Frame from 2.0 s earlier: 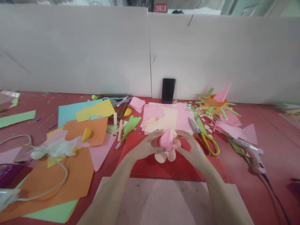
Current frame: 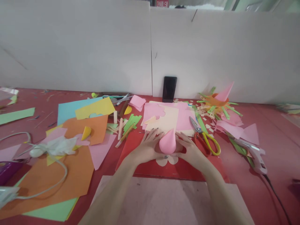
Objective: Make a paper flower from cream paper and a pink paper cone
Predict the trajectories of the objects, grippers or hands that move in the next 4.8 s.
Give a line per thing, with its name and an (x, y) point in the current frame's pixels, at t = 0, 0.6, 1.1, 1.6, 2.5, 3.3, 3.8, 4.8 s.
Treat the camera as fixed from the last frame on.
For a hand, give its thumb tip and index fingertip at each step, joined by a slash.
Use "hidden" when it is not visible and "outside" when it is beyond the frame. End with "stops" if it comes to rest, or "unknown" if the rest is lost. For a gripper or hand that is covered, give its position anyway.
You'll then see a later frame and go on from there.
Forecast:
pink paper cone: (168, 142) (177, 144) (181, 152) (173, 140) (190, 124) (169, 131) (170, 132) (173, 132)
cream paper flower ring: (167, 157) (173, 156) (167, 123) (162, 121) (193, 127) (154, 124) (155, 126) (162, 127)
left hand: (168, 158)/(167, 132) (177, 151)/(179, 138) (174, 155)/(184, 156) (171, 147)/(180, 143) (165, 141)/(172, 140) (156, 130)/(153, 124) (153, 128)/(150, 131) (158, 132)/(158, 134)
right hand: (173, 153)/(172, 137) (191, 133)/(186, 130) (200, 130)/(194, 128) (184, 147)/(180, 155) (181, 143)/(184, 147) (182, 139)/(180, 136) (184, 138)/(182, 133) (179, 138)/(176, 132)

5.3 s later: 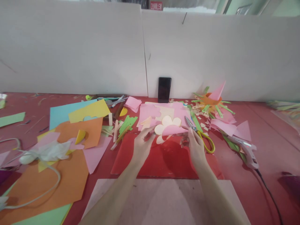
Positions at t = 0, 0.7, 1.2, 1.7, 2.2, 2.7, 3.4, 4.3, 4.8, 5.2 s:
pink paper cone: (173, 130) (166, 154) (164, 145) (142, 121) (139, 111) (143, 112) (144, 111) (151, 115) (153, 116) (151, 113)
cream paper flower ring: (167, 126) (159, 143) (163, 145) (176, 157) (173, 155) (167, 141) (170, 128) (165, 113) stops
left hand: (156, 133)/(157, 127) (157, 136)/(158, 129) (153, 133)/(154, 129) (136, 124)/(135, 119) (138, 128)/(139, 126) (142, 125)/(143, 123) (144, 126)/(146, 122) (145, 114)/(145, 113) (150, 118)/(148, 117) (151, 116)/(149, 121)
right hand: (189, 130)/(183, 127) (171, 144)/(168, 135) (175, 148)/(177, 148) (194, 161)/(194, 156) (188, 157)/(185, 152) (174, 140)/(179, 146) (177, 133)/(182, 130) (197, 142)/(200, 135) (196, 141)/(200, 132) unknown

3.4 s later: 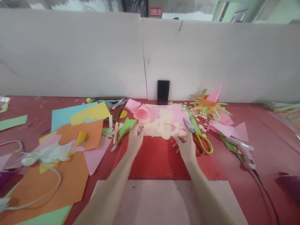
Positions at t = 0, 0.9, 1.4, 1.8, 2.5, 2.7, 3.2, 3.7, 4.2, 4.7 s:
pink paper cone: (143, 114) (150, 117) (152, 118) (151, 115) (178, 128) (178, 129) (177, 129) (178, 129) (180, 132) (180, 133)
cream paper flower ring: (169, 129) (164, 115) stops
left hand: (143, 128)/(145, 124) (145, 116)/(144, 115) (149, 120)/(147, 120) (151, 118)/(148, 123) (173, 133)/(169, 134) (174, 132)/(168, 134) (173, 129)/(163, 134) (174, 130)/(169, 133) (173, 131)/(169, 136) (173, 130)/(172, 133)
right hand: (175, 135)/(180, 131) (196, 144)/(198, 136) (194, 142)/(199, 133) unknown

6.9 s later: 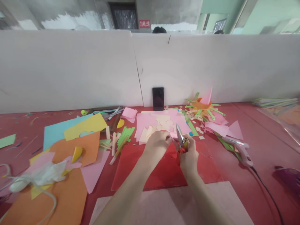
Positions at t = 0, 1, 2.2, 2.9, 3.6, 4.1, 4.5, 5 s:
scissors with yellow and red handles: (182, 141) (180, 141) (184, 142) (188, 143) (183, 143) stops
right hand: (178, 147)/(181, 137) (181, 154)/(180, 138) (178, 144)/(181, 137) (180, 141)/(187, 135) (178, 144)/(182, 137) (180, 144)/(183, 137) (179, 143)/(183, 138) (182, 143)/(184, 137)

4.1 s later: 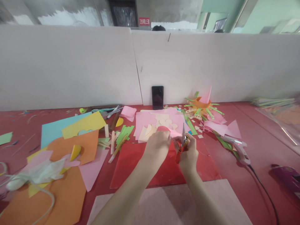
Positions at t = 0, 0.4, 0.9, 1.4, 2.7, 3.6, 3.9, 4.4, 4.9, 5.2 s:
pink paper cone: (169, 132) (169, 132) (169, 132) (168, 131) (168, 132) (169, 135) (166, 120) (180, 134) (177, 138) (175, 127)
scissors with yellow and red handles: (183, 142) (184, 142) (183, 143) hidden hidden (196, 139) (194, 137) (205, 139) (202, 140) (202, 139)
left hand: (167, 140)/(166, 145) (167, 139)/(167, 145) (167, 140)/(166, 145) (167, 141)/(167, 145) (166, 143)/(164, 145) (162, 138)/(160, 145) (160, 126)/(160, 133) (170, 137)/(168, 141) (174, 136)/(173, 139) (169, 128)/(170, 127)

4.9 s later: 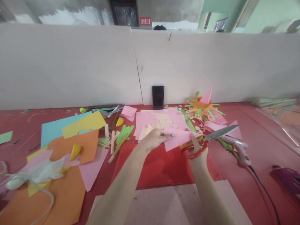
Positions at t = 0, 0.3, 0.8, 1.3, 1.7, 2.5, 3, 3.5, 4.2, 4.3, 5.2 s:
pink paper cone: (177, 138) (175, 127) (174, 121) (181, 137) (180, 136) (181, 131) (184, 141) (169, 126) (174, 121) (173, 121) (173, 125)
scissors with yellow and red handles: (203, 140) (203, 140) (199, 137) (201, 138) (199, 138) (192, 140) (193, 140) (189, 139) hidden hidden (184, 141)
left hand: (175, 136)/(173, 139) (170, 128)/(170, 127) (171, 129)/(171, 126) (175, 129)/(178, 137) (178, 135)/(178, 137) (180, 127)/(190, 143) (180, 129)/(193, 144) (171, 133)/(176, 137) (171, 132)/(176, 133) (169, 132)/(174, 134) (171, 134)/(171, 139)
right hand: (192, 134)/(192, 135) (192, 134)/(195, 134) (186, 135)/(192, 132) (190, 135)/(193, 138) (186, 135)/(191, 134) (187, 133)/(185, 138) (184, 134)/(179, 135) (183, 135)/(180, 134) unknown

